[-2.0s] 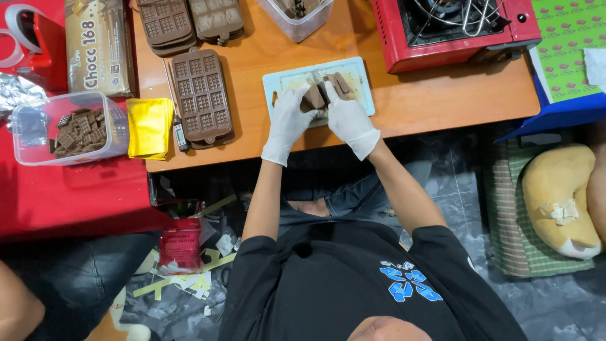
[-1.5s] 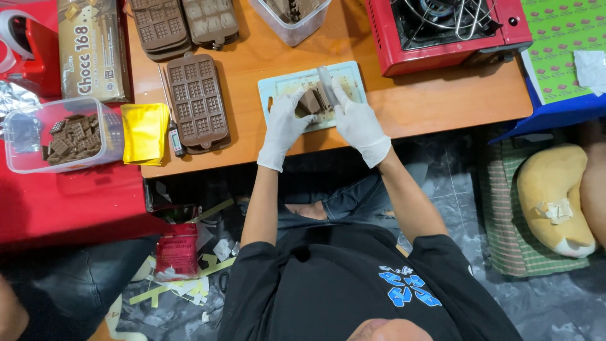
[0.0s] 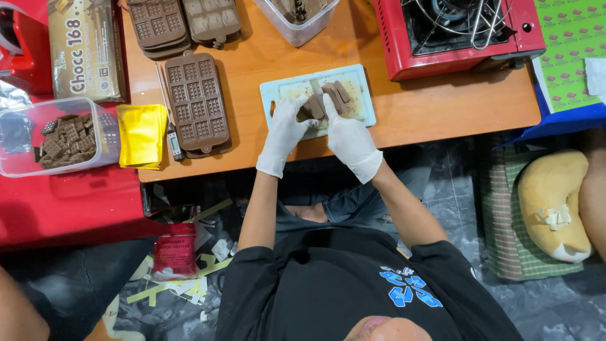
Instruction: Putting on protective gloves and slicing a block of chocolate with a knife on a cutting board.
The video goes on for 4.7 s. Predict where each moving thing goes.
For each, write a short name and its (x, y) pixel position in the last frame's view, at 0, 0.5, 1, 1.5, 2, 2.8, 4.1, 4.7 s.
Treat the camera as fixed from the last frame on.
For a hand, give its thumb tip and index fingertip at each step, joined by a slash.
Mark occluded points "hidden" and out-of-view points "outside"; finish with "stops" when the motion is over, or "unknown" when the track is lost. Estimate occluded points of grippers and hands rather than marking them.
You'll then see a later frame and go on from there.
right hand: (339, 128)/(327, 96) (337, 124)/(332, 109) (335, 132)/(328, 103) (328, 123)/(320, 104) (334, 128)/(326, 102) (334, 127)/(328, 98) (333, 125)/(327, 107) (327, 123)/(324, 107)

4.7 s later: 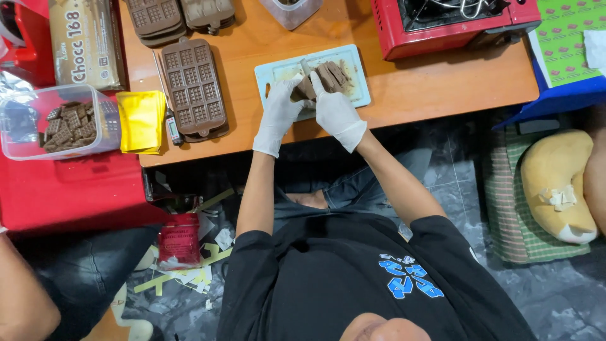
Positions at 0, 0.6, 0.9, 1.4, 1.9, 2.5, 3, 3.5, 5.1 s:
knife with white handle: (310, 79) (313, 82) (319, 81) (363, 58) (367, 63) (379, 55) stops
left hand: (310, 100)/(305, 84) (313, 102)/(302, 81) (314, 102)/(302, 80) (321, 106)/(303, 78) (320, 105)/(301, 80) (320, 102)/(302, 78) (321, 101)/(303, 78) (320, 101)/(303, 77) (316, 96)/(304, 66)
right hand: (324, 104)/(320, 89) (331, 104)/(326, 91) (332, 97)/(326, 70) (364, 76)/(361, 53) (362, 83)/(360, 66) (340, 72)/(355, 69) (329, 70)/(338, 69) (328, 70)/(333, 70) unknown

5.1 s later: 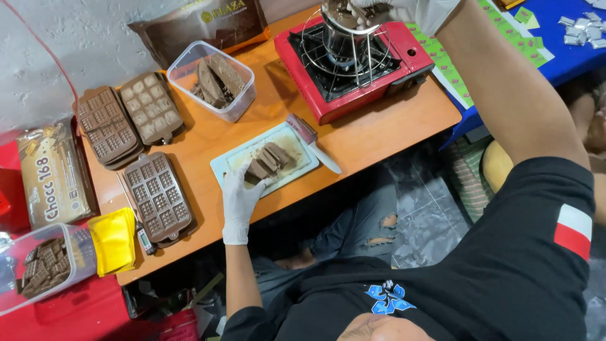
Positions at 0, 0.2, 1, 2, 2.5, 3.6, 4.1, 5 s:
metal spoon: hidden (386, 22) (386, 22) (382, 0) (387, 6) outside outside (262, 64)
clear tub of large chocolate chunks: (213, 81) (213, 81) (213, 81) (213, 81) (213, 81) (218, 81) (232, 78) (227, 81)
left hand: (269, 181)/(251, 159) (269, 180)/(248, 158) (273, 181)/(253, 157) (274, 182)/(253, 159) (273, 182)/(252, 162) (223, 106)/(216, 101) (226, 100)/(222, 90) (218, 106)/(213, 111)

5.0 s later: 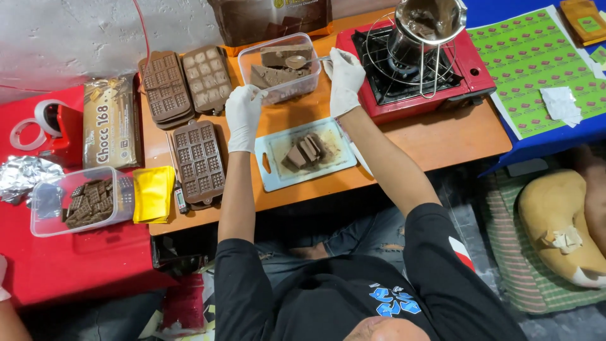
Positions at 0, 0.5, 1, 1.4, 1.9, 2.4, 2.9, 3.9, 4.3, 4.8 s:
left hand: (265, 92)/(259, 96) (266, 134)/(264, 130) (269, 155)/(268, 153) (270, 156)/(269, 153) stops
right hand: (333, 48)/(336, 49) (333, 115)/(337, 98) (325, 137)/(328, 116) (324, 141)/(325, 120) (324, 139)/(324, 122) (326, 140)/(326, 121) (326, 141)/(328, 120) (300, 150)/(313, 142) (305, 148)/(310, 142) (303, 149)/(307, 144)

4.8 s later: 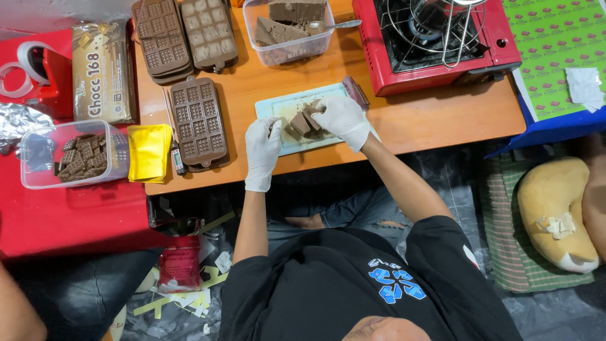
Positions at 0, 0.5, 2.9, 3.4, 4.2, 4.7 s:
cut chocolate pieces: (317, 106) (332, 94) outside hidden hidden hidden
right hand: (312, 117)/(316, 112) (330, 103)/(333, 104) outside (319, 116)/(336, 110) (321, 114)/(327, 115) (316, 118)/(321, 117)

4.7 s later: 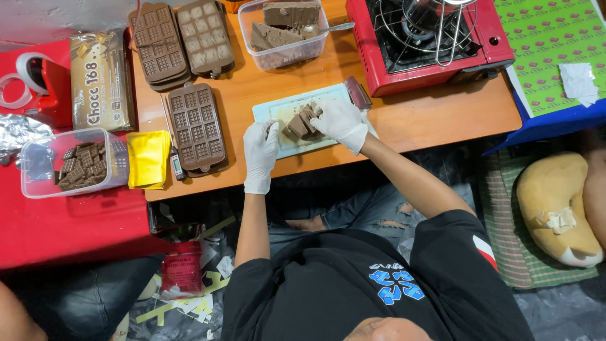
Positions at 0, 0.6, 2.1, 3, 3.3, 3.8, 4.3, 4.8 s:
cut chocolate pieces: (315, 111) (319, 109) (332, 109) (332, 106) (331, 103) (371, 56) (410, 18) outside
right hand: (313, 120)/(318, 120) (316, 120)/(319, 118) (326, 115)/(330, 106) (323, 117)/(324, 105) (326, 108)/(326, 100) (378, 61)/(370, 50) unknown

